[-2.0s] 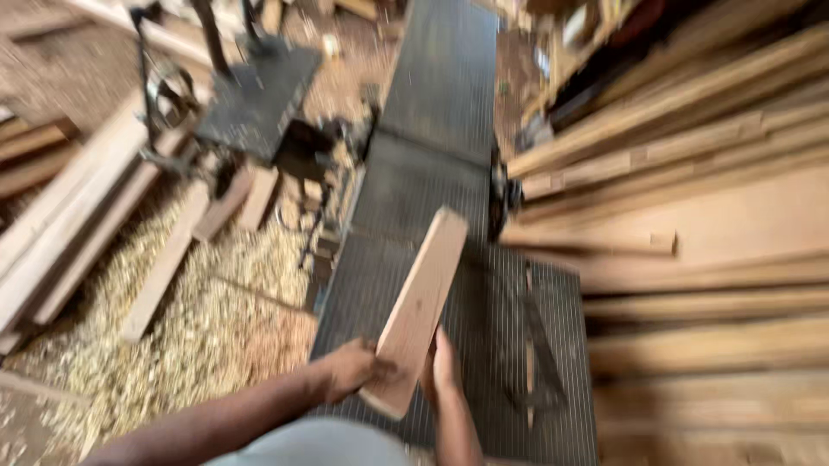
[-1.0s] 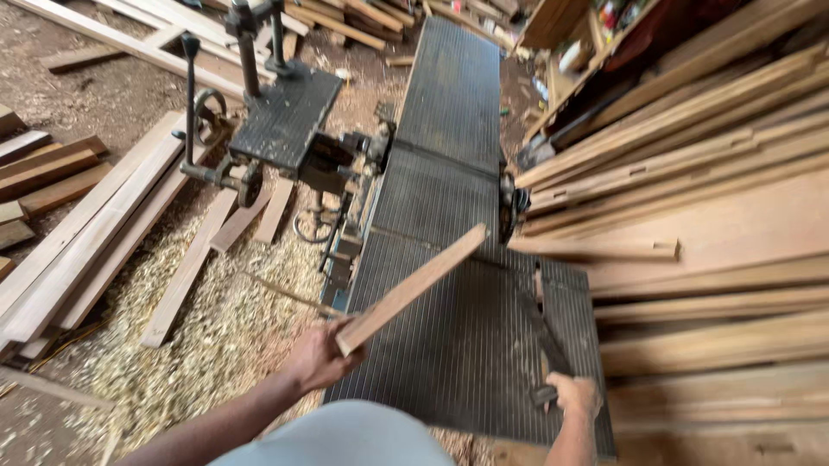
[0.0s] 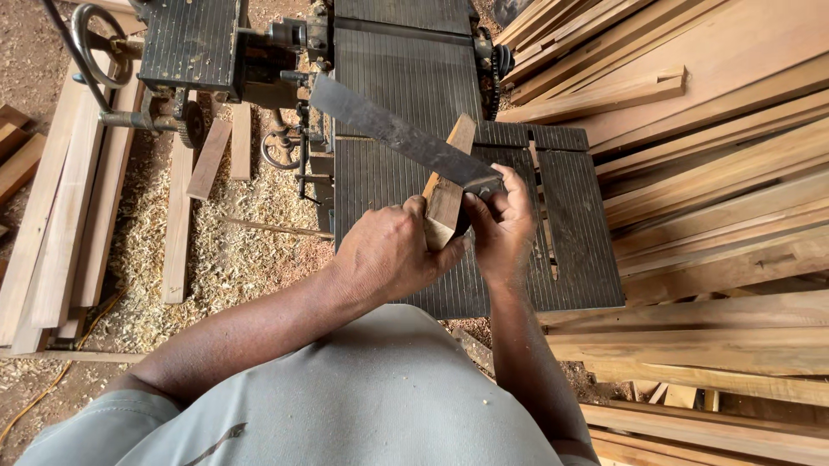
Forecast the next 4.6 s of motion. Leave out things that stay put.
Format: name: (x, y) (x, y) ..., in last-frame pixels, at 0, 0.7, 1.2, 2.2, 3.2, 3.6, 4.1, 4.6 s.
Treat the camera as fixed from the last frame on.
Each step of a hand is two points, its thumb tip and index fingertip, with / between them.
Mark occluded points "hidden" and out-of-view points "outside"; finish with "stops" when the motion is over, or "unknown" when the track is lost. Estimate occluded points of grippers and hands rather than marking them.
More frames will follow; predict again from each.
short light wooden board: (448, 184) (447, 185) (449, 198) (464, 205) (442, 194) (441, 198) (476, 214) (474, 196)
metal try square: (421, 146) (417, 149) (478, 127) (450, 129) (537, 204) (539, 222) stops
left hand: (460, 246)/(410, 224) (464, 259)/(410, 233) (451, 247)/(406, 205) (473, 283)/(423, 213) (447, 263)/(405, 189) (449, 265)/(405, 184) (439, 150)/(450, 186) (432, 190)/(456, 166)
right hand: (468, 195)/(493, 165) (468, 204)/(493, 170) (502, 189)/(520, 166) (475, 165)/(485, 150) (542, 231)/(548, 231) (473, 225)/(518, 196) (461, 193)/(443, 175) (429, 197)/(446, 168)

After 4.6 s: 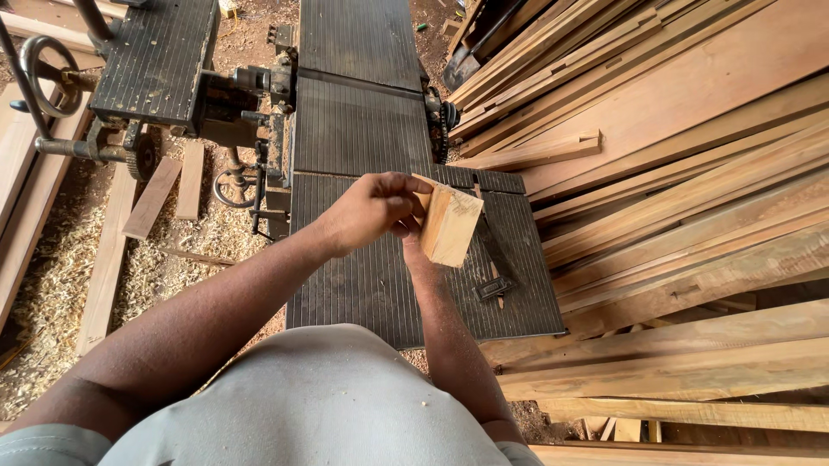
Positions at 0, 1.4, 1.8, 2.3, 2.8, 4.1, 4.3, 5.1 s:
short light wooden board: (444, 217) (431, 222) (423, 244) (415, 226) (371, 189) (359, 112) (360, 98) (372, 68)
left hand: (410, 204)/(430, 187) (411, 244)/(410, 197) (400, 292)/(402, 251) (343, 268)/(333, 255) (341, 269)/(334, 255) (343, 279)/(338, 263) (344, 280)/(341, 263) (348, 285)/(352, 271)
right hand: (404, 219)/(419, 196) (433, 220)/(404, 213) (443, 234)/(404, 228) (425, 212)/(411, 217) (357, 201)/(373, 175) (353, 112)/(360, 94) (355, 98)/(363, 81) (363, 60)/(368, 46)

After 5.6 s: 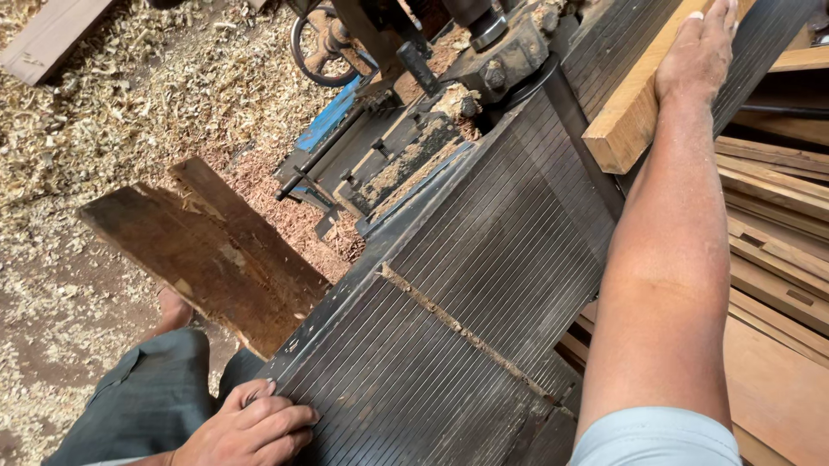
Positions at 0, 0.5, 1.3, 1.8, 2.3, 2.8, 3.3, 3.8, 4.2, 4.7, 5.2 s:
short light wooden board: (667, 58) (730, 46) outside outside outside outside outside outside outside outside outside
metal try square: outside outside outside outside outside outside outside outside outside outside (634, 337)
left hand: (290, 445)/(303, 436) (255, 404)/(271, 397) outside outside outside outside outside outside outside outside outside
right hand: (700, 18)/outside (727, 35)/(769, 26) outside outside outside outside outside outside outside outside (603, 394)/(619, 375)

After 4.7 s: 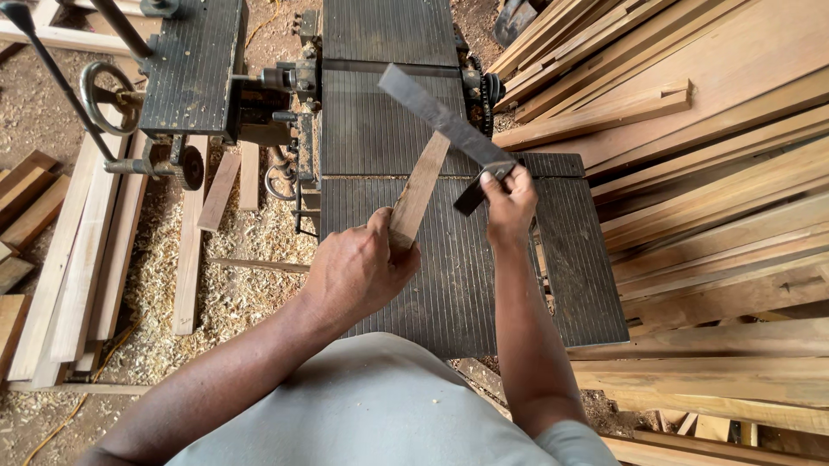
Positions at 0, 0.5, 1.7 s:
short light wooden board: (418, 192) (419, 174) (403, 189)
metal try square: (453, 127) (428, 111) (488, 147)
left hand: (411, 250)/(381, 211) (401, 246)/(379, 198) (392, 247)/(374, 237)
right hand: (483, 175)/(492, 167) (458, 140)/(467, 131) (491, 177)/(496, 174)

